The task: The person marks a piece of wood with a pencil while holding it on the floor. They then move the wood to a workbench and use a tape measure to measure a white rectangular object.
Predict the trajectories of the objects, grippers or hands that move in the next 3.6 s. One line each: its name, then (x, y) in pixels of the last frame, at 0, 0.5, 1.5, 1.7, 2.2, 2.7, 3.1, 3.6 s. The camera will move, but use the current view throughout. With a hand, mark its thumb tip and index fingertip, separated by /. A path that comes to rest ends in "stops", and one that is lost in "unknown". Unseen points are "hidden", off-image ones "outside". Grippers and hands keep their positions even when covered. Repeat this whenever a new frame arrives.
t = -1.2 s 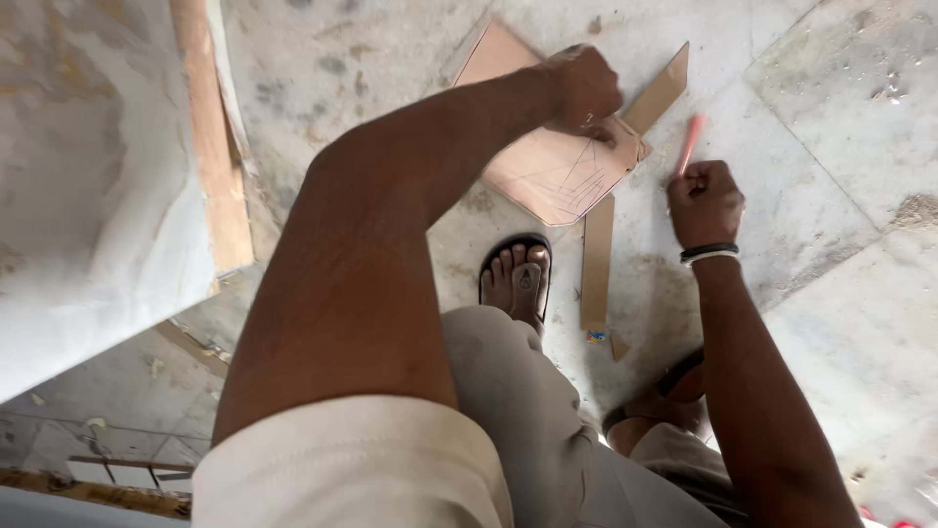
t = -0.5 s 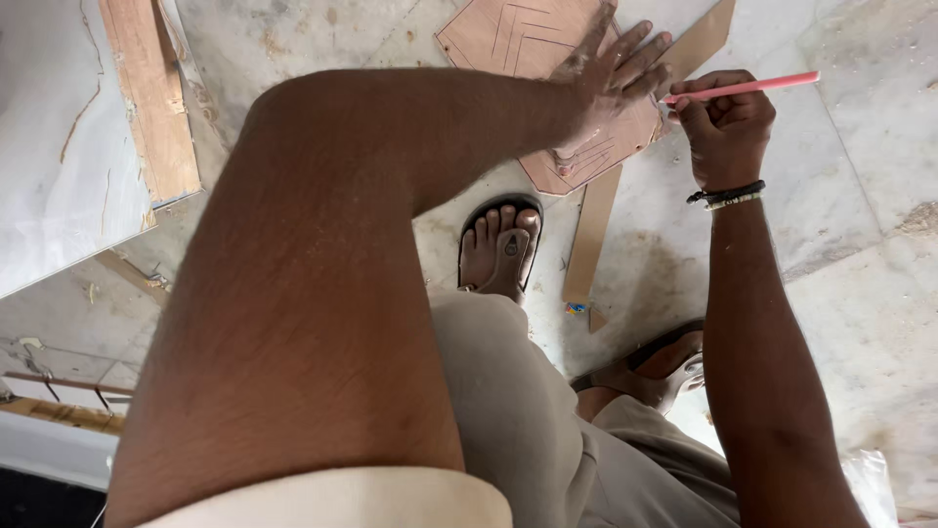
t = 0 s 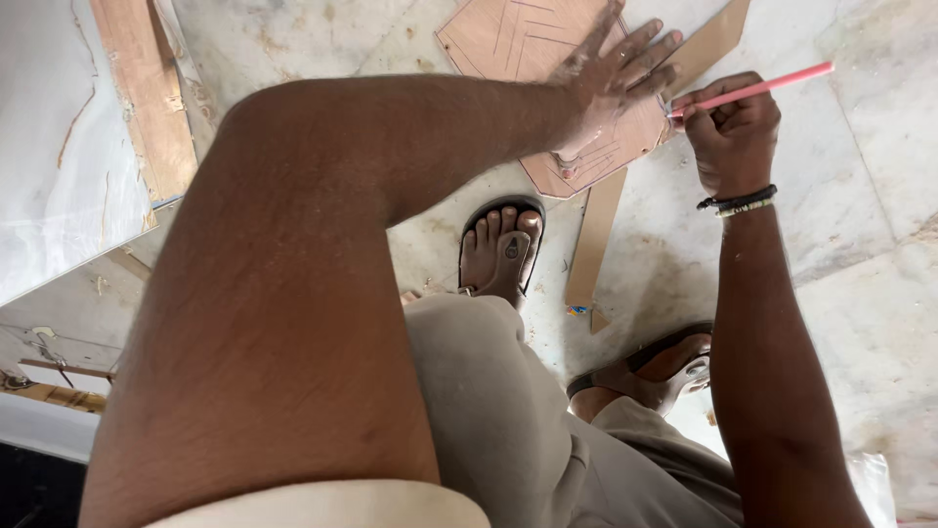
left hand: (570, 147)/(674, 68) (569, 157)/(644, 42) unknown
right hand: (697, 99)/(708, 93) (704, 136)/(727, 137) unknown

